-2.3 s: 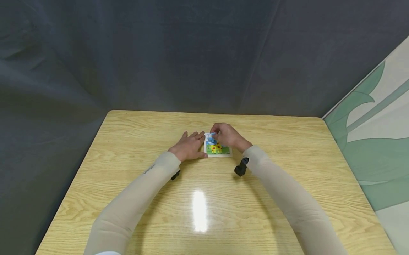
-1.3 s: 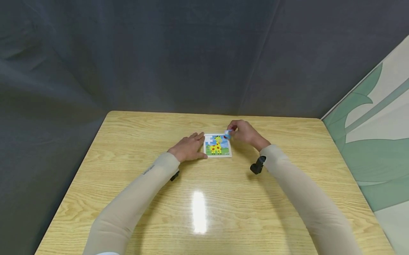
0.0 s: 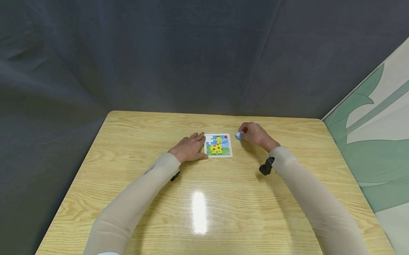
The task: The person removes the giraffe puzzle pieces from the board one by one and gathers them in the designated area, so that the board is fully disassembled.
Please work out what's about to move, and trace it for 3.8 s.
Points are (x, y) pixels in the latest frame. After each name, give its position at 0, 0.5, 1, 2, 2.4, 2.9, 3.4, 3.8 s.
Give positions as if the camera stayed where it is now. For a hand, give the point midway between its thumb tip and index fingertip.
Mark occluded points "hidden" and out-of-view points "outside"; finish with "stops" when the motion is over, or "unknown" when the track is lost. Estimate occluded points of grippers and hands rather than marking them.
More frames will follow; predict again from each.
right hand: (245, 134) (246, 134) (246, 134) (231, 136) (226, 140) (223, 140) stops

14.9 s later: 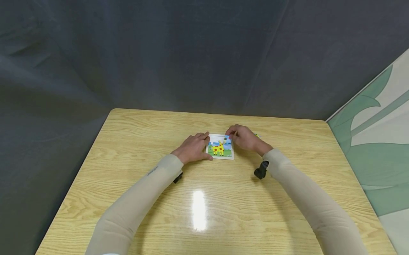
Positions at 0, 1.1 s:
blue puzzle piece with red sun: (228, 139) (236, 138)
right hand: (233, 137) (242, 134)

